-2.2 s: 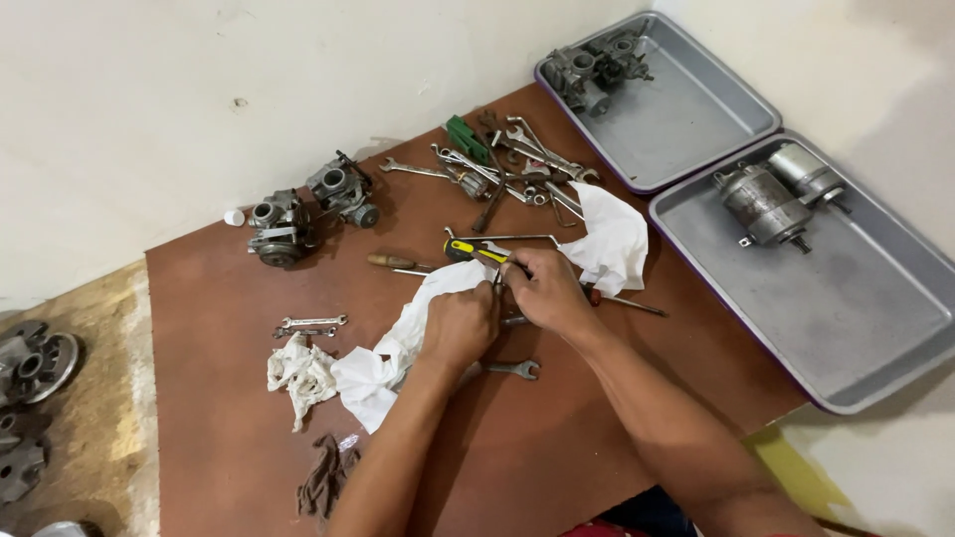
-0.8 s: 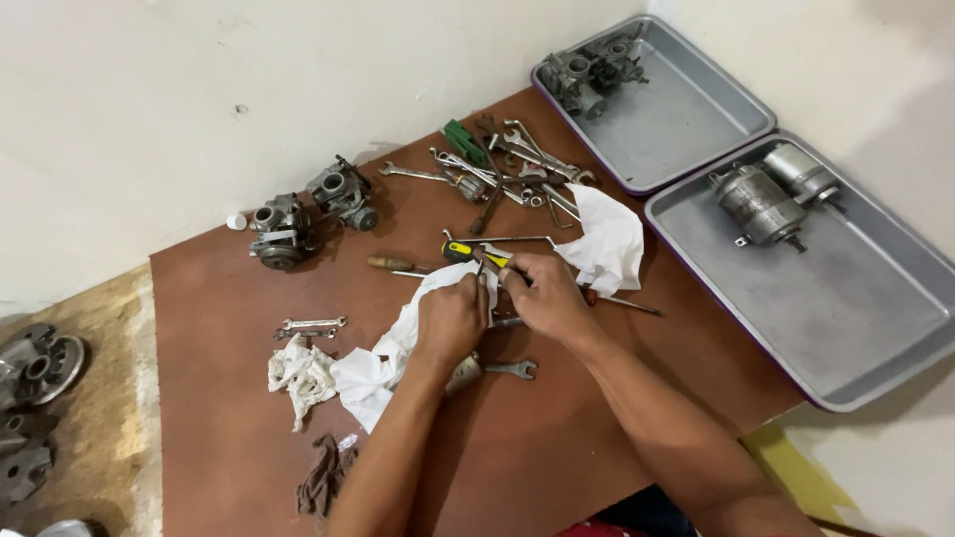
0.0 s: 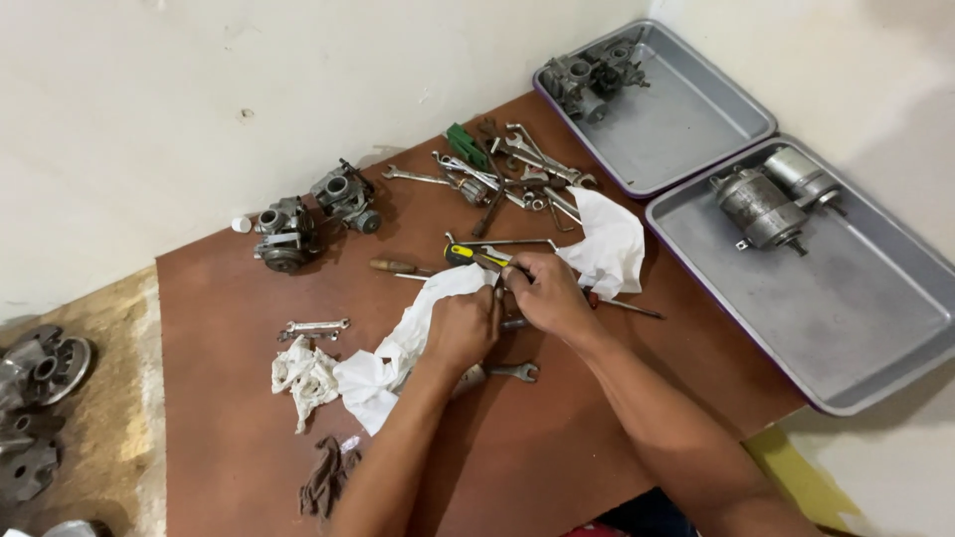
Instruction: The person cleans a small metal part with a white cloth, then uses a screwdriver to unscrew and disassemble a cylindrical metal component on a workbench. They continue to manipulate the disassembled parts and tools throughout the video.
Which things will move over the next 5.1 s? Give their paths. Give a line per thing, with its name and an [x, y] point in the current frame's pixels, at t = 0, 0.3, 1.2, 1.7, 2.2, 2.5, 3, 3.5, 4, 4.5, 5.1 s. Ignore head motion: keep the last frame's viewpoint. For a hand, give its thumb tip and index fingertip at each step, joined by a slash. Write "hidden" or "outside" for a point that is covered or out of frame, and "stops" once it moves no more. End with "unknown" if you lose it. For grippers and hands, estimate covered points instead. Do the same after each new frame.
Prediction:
small metal part: [497, 282] [499, 283] [495, 281] [477, 280] [473, 283] [473, 283] [472, 287] [477, 283] [485, 286] [491, 283] [498, 281]
left hand: [496, 299]/[483, 312] [499, 300]/[485, 313] [495, 300]/[481, 310] [478, 291]/[468, 307] [474, 297]/[466, 311] [475, 294]/[469, 308] [480, 297]/[468, 313] [477, 293]/[469, 308] [481, 298]/[472, 310] [488, 299]/[480, 310] [492, 295]/[482, 309]

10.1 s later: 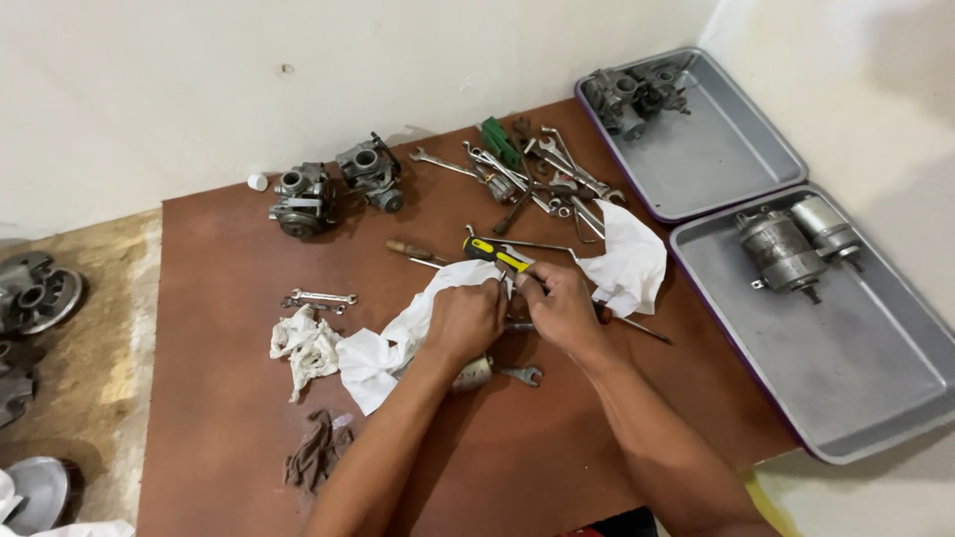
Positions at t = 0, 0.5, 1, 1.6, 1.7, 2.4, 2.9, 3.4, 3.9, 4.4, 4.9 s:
small metal part: [503, 279] [508, 288] [496, 276] [508, 287] [500, 280] [505, 286] [510, 288] [500, 275] [504, 284] [467, 265] [482, 274]
left hand: [503, 294]/[485, 304] [507, 301]/[491, 312] [495, 287]/[482, 301] [508, 300]/[492, 310] [500, 295]/[485, 306] [504, 299]/[488, 308] [508, 301]/[491, 313] [502, 291]/[486, 302] [502, 297]/[485, 309] [471, 273]/[470, 296] [484, 278]/[478, 308]

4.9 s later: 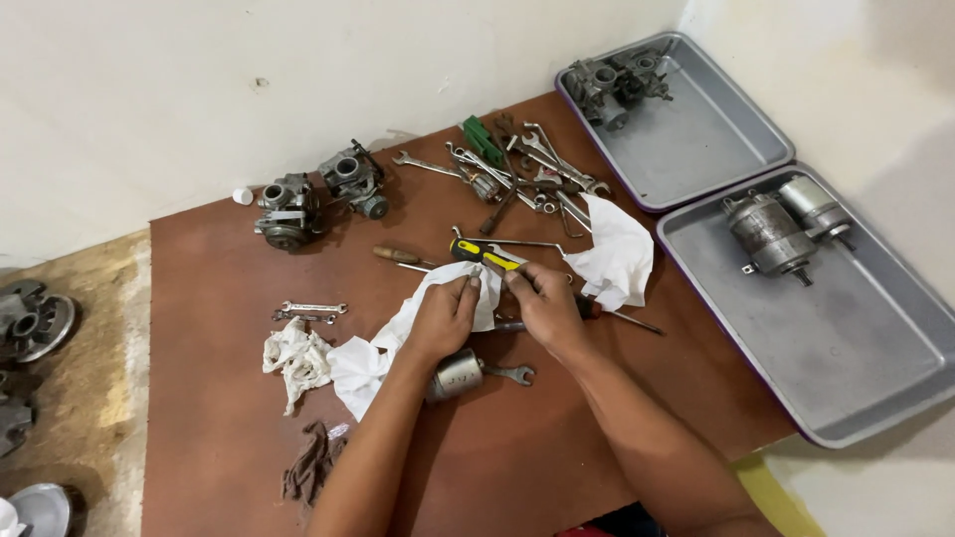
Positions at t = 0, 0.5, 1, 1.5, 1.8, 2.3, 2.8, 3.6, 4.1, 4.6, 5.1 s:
flat metal file: [500, 270] [498, 273] [499, 274] [498, 273] [498, 273] [528, 267] [526, 257] [522, 257] [508, 261] [497, 273] [498, 281]
small metal part: [472, 274] [486, 280] [491, 279] [493, 280] [500, 284] [439, 263] [464, 272] [464, 274] [474, 277] [478, 279] [484, 287]
left hand: [473, 279]/[470, 309] [485, 291]/[472, 306] [493, 296]/[475, 304] [494, 296]/[478, 309] [501, 301]/[483, 310] [444, 275]/[438, 292] [465, 281]/[460, 308] [463, 282]/[459, 311] [473, 286]/[462, 309] [475, 290]/[466, 308] [481, 293]/[468, 306]
right hand: [510, 279]/[503, 288] [509, 281]/[500, 287] [508, 284]/[500, 291] [508, 282]/[501, 288] [506, 281]/[501, 286] [530, 270]/[520, 279] [538, 262]/[530, 265] [530, 275]/[519, 257] [522, 279]/[512, 268] [506, 280]/[498, 277] [504, 288]/[497, 293]

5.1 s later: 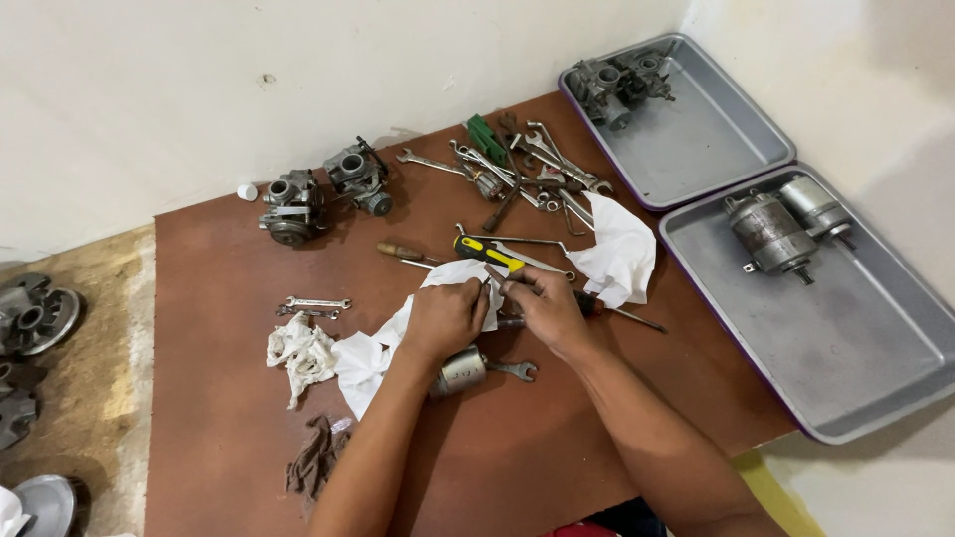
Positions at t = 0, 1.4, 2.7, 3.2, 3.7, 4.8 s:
flat metal file: [500, 277] [494, 267] stops
small metal part: [486, 283] [489, 274] [485, 272] [481, 272] [463, 265] [483, 276]
left hand: [483, 290]/[470, 303] [490, 296]/[473, 298] [489, 298]/[471, 298] [482, 288]/[467, 297] [465, 276]/[460, 298] [485, 295]/[476, 302]
right hand: [506, 285]/[499, 290] [501, 276]/[498, 284] [496, 274]/[493, 281] stops

